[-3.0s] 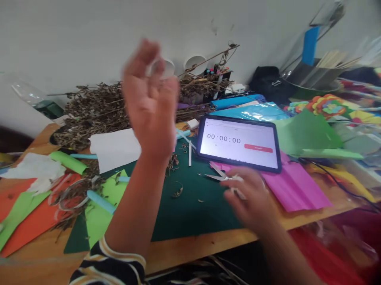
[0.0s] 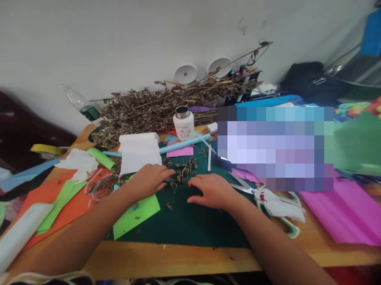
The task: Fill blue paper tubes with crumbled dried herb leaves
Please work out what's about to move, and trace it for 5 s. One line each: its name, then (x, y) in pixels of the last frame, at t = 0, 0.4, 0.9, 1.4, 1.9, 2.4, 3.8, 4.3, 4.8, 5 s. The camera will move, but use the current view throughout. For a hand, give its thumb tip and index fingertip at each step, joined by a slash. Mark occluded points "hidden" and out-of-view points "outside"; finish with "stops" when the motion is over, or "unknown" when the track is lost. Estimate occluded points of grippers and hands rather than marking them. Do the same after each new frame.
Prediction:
short light blue paper tube: hidden (184, 196) (191, 202) (175, 184) (170, 178) (187, 207) (165, 200) (155, 192) (145, 184) (145, 184)
small dried herb sprig: hidden hidden hidden hidden hidden hidden (184, 195) (188, 181) (185, 187) (182, 194)
left hand: (162, 181)/(171, 173) (180, 198)/(191, 192) (185, 198)/(182, 189) (167, 170)/(165, 172) (165, 170)/(159, 168) (187, 212)/(188, 200) (178, 197)/(180, 197) (170, 179)/(164, 171) (183, 192)/(182, 189) (180, 189)/(180, 189)
right hand: (189, 199)/(191, 188) (196, 193)/(196, 192) (198, 185)/(194, 184) (190, 200)/(178, 181) (187, 198)/(172, 194) (204, 182)/(205, 182) (188, 196)/(187, 199) (193, 180)/(191, 182) (188, 188)/(187, 191) (186, 192)/(186, 194)

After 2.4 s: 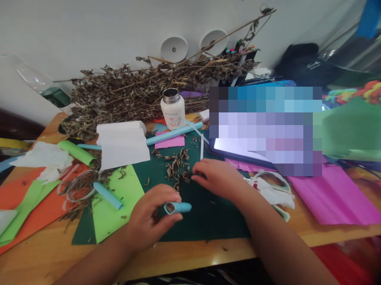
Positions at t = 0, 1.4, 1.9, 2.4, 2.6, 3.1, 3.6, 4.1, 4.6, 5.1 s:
short light blue paper tube: (177, 208) (152, 201) (139, 192) (127, 184) stops
small dried herb sprig: hidden (174, 192) (179, 175) (175, 183) (173, 190) (166, 177) (174, 185) (165, 173) (176, 187) (136, 162)
left hand: (177, 212)/(179, 200) (168, 194)/(170, 194) (159, 174)/(152, 165) (173, 189)/(172, 184) (170, 185)/(170, 184) (163, 177)/(161, 177) (169, 183)/(167, 185) (159, 174)/(155, 175) (177, 189)/(171, 195) (137, 164)/(133, 169)
right hand: (196, 175)/(198, 174) (179, 193)/(178, 196) (185, 174)/(182, 176) (179, 183)/(178, 186) (177, 187)/(177, 190) (193, 172)/(188, 172) (178, 185)/(181, 191) (194, 171)/(185, 161) (172, 196)/(180, 192) (184, 181)/(193, 184)

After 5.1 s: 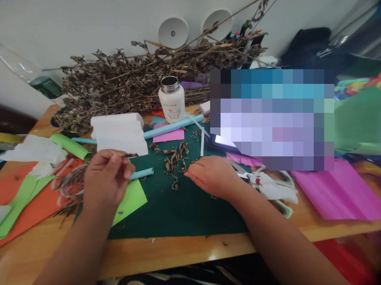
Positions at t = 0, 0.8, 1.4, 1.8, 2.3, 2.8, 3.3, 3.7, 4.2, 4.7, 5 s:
small dried herb sprig: hidden (172, 178) (175, 180) (174, 179) (171, 182) (174, 182) (178, 180) (181, 178) (179, 182) (131, 153) hidden
left hand: (132, 158)/(129, 163) (169, 177)/(167, 179) (174, 181)/(173, 182) (169, 182)/(166, 188) (163, 177)/(160, 181) (169, 179)/(171, 178) (196, 204)/(201, 198) (180, 183)/(180, 176) (173, 181)/(172, 188) (130, 154)/(129, 154) (162, 170)/(161, 163)
right hand: (183, 176)/(192, 179) (175, 183)/(171, 174) (179, 179)/(178, 182) (181, 177)/(183, 182) (187, 171)/(188, 174) (197, 157)/(192, 151) (199, 152)/(201, 160) (182, 178)/(184, 182) (185, 178)/(187, 182) (196, 173)/(185, 172) (186, 179)/(182, 180)

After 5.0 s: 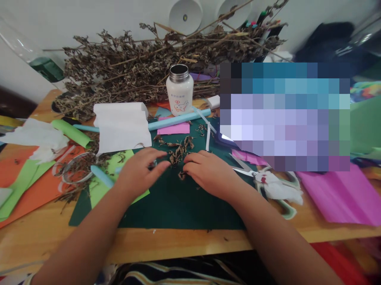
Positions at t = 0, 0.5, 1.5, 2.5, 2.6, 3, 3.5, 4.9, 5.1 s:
left hand: (167, 162)/(166, 155) (174, 168)/(173, 172) (196, 199)/(202, 192) (182, 181)/(179, 184) (189, 193)/(189, 192) (186, 177)/(184, 179) (168, 172)/(159, 182) (152, 150)/(151, 155) (176, 168)/(173, 175)
right hand: (191, 172)/(186, 173) (191, 170)/(191, 172) (194, 166)/(191, 169) (205, 157)/(200, 160) (202, 159)/(196, 162) (189, 173)/(187, 176) (205, 157)/(204, 160) (188, 157)/(187, 158) (181, 165)/(180, 165)

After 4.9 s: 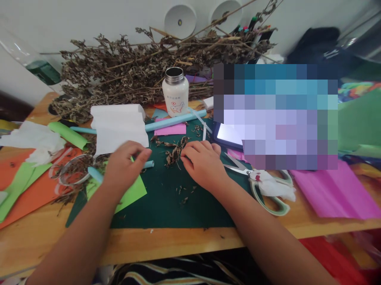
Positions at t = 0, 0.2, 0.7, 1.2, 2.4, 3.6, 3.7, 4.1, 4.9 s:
left hand: (148, 151)/(148, 156) (172, 168)/(170, 175) (166, 167)/(161, 179) (175, 170)/(167, 185) (138, 146)/(138, 140) (147, 150)/(145, 158) (148, 151)/(146, 160) (144, 152)/(141, 163) (172, 170)/(169, 168)
right hand: (184, 157)/(183, 158) (177, 165)/(176, 165) (177, 168)/(177, 169) (168, 180)/(175, 173) (191, 163)/(186, 159) (197, 182)/(201, 182) (192, 182)/(198, 180) (184, 141)/(185, 136) (175, 166)/(177, 161)

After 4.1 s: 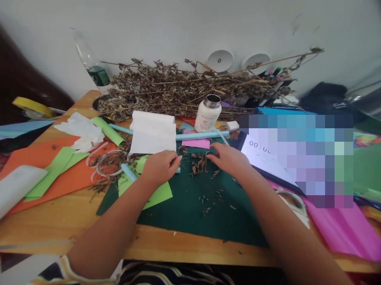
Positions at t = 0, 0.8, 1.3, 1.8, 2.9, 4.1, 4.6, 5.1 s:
thin dried herb sprig: hidden (208, 174) (201, 166) (199, 172) (215, 190) (212, 189) (214, 190) (217, 191)
left hand: (179, 158)/(172, 167) (206, 178)/(202, 176) (196, 168)/(197, 165) (195, 170)/(192, 176) (208, 192)/(205, 199) (215, 187)/(204, 201) (212, 189)/(200, 204) (219, 196)/(214, 195)
right hand: (211, 155)/(211, 150) (213, 175)/(214, 172) (238, 162)/(231, 161) (230, 174)/(238, 187) (221, 189)/(227, 198) (210, 190)/(216, 198) (258, 177)/(258, 192) (222, 186)/(222, 196)

